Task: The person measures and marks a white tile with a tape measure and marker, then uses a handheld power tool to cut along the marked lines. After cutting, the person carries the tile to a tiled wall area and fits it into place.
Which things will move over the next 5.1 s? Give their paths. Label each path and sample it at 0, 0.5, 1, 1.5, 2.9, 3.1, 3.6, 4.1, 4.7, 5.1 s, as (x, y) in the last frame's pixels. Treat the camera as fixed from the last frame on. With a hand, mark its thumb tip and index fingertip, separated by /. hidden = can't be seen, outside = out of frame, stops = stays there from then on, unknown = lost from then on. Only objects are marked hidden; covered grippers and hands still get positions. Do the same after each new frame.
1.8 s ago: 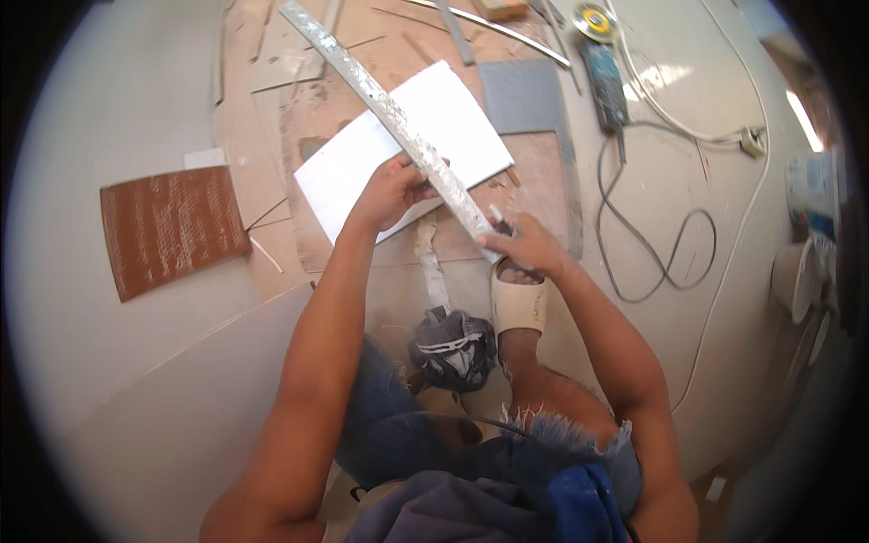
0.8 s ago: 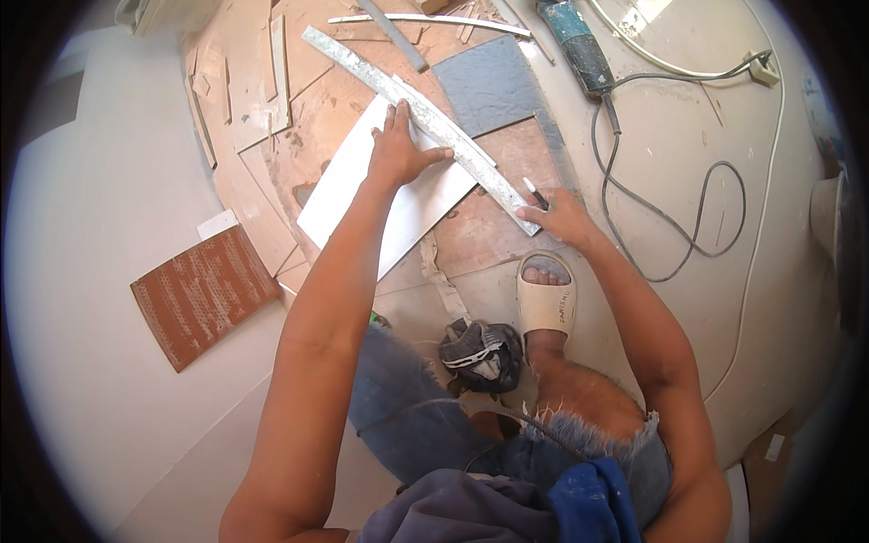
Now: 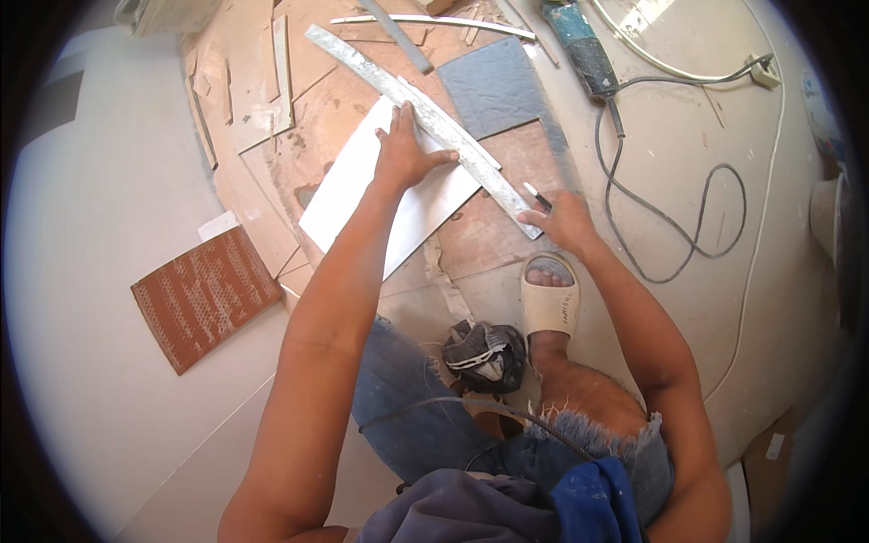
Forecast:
black and white marker: (539, 198) (542, 198) (547, 125) (506, 118) hidden hidden hidden (441, 68) (431, 95) (489, 141)
right hand: (522, 219)/(541, 213) (524, 221)/(544, 214) (530, 117)/(536, 126) (475, 119)/(498, 126) (501, 202)/(511, 180) (500, 201)/(510, 178) (502, 199)/(515, 183) (437, 70)/(440, 63) (434, 103)/(430, 95) (498, 152)/(486, 143)

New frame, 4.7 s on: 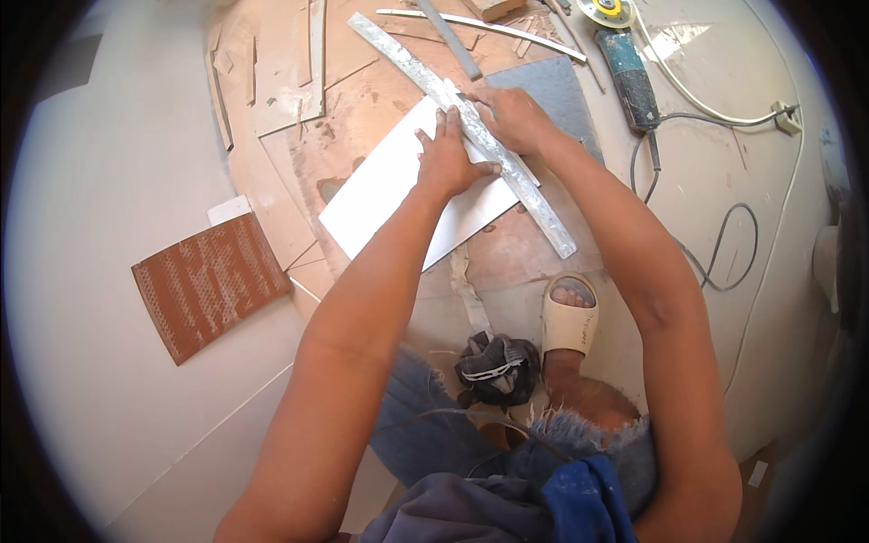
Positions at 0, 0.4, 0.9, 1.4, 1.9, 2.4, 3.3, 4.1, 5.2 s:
white tile: (425, 178) (425, 178) (425, 178) (425, 181) (424, 179) (409, 159) (384, 163) stops
long metal straightedge: (472, 125) (475, 123) (472, 120) (475, 86) (761, 234) (741, 254) stops
black and white marker: (474, 99) (527, 153) (566, 212) (597, 270) (619, 319) (619, 319) (619, 319) hidden hidden
teal angle grinder: (625, 65) (625, 65) (625, 65) (625, 65) (625, 65) (625, 65) (609, 90) (420, 131) (416, 84)
left hand: (494, 173)/(450, 107) (493, 165)/(445, 101) (488, 159)/(438, 98) (452, 250)/(412, 215) (442, 241)/(407, 216) (421, 221)/(390, 197) (520, 244)/(503, 198) (472, 221)/(448, 203) (429, 238)/(398, 202)
right hand: (479, 108)/(473, 98) (539, 167)/(526, 155) (606, 293)/(619, 283) (536, 197)/(558, 177) (690, 301)/(704, 306) (672, 167)/(699, 150) (588, 132)/(587, 112) (421, 177)/(453, 144) (414, 119)/(441, 91)

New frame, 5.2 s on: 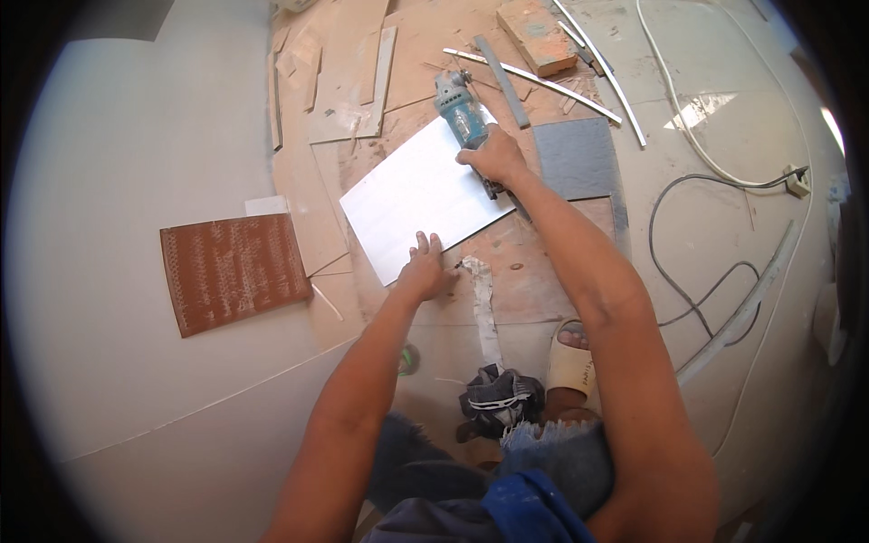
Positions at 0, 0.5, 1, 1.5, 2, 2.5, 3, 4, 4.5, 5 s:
right hand: (461, 158)/(488, 138) (460, 158)/(489, 134) (462, 157)/(488, 138) (463, 157)/(488, 139) (464, 159)/(489, 143) (463, 162)/(488, 144) (464, 162)/(488, 145) (468, 169)/(494, 150) (470, 171)/(494, 154) (475, 173)/(496, 159)

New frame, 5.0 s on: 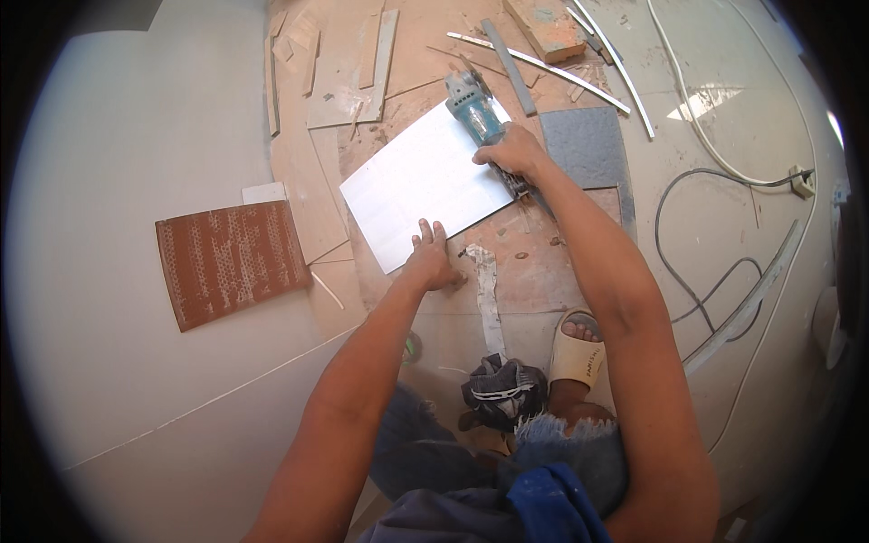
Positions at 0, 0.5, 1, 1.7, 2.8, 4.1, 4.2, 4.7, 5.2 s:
teal angle grinder: (482, 124) (484, 126) (486, 128) (488, 133) (492, 138) (500, 150) (501, 151) (505, 154) (505, 158)
right hand: (481, 161)/(501, 146) (480, 166)/(505, 147) (485, 167)/(507, 150) (488, 171)/(507, 158) (489, 180)/(513, 160) (498, 192)/(522, 169) (498, 192)/(521, 169) (505, 195)/(525, 172) (503, 201)/(526, 179)

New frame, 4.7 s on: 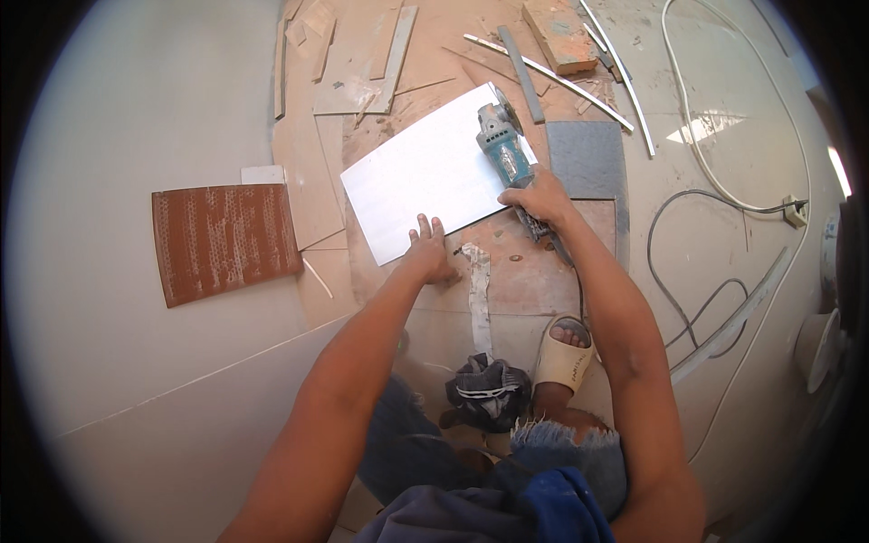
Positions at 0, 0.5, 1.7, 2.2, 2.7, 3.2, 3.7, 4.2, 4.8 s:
teal angle grinder: (509, 159) (509, 162) (512, 173) (517, 177) (515, 181) (522, 187) (525, 193) (523, 199) (528, 205)
right hand: (505, 198)/(526, 178) (504, 203)/(526, 185) (509, 215)/(533, 194) (512, 219)/(533, 198) (513, 224)/(534, 203) (518, 228)/(536, 203) (523, 232)/(535, 215) (522, 239)/(536, 211) (526, 251)/(544, 194)

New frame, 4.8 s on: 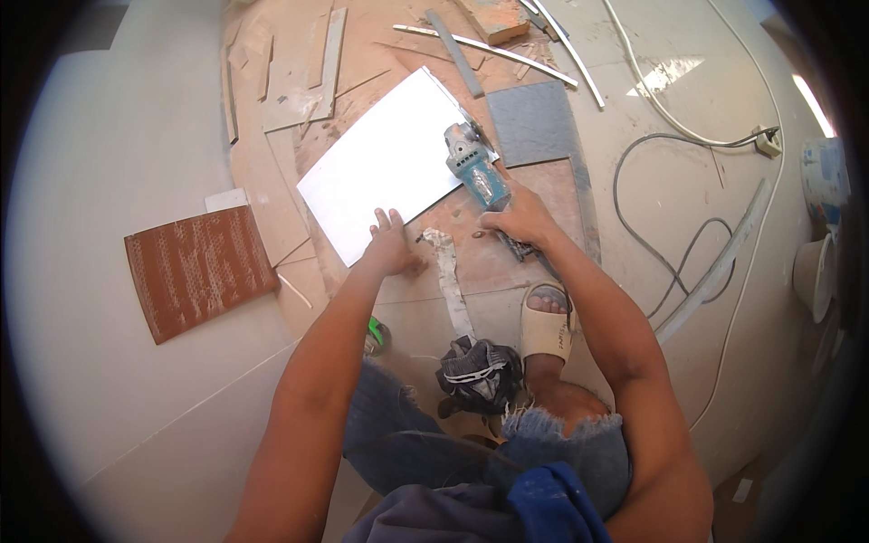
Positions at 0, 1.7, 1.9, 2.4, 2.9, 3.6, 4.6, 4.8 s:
teal angle grinder: (482, 181) (490, 192) (491, 190) (492, 193) (492, 195) (493, 197) (487, 196) (465, 189)
right hand: (487, 226)/(498, 167) (489, 235)/(504, 204) (492, 232)/(507, 201) (495, 236)/(511, 207) (494, 238)/(508, 207) (496, 241)/(513, 209) (487, 239)/(502, 198) (472, 235)/(491, 200)

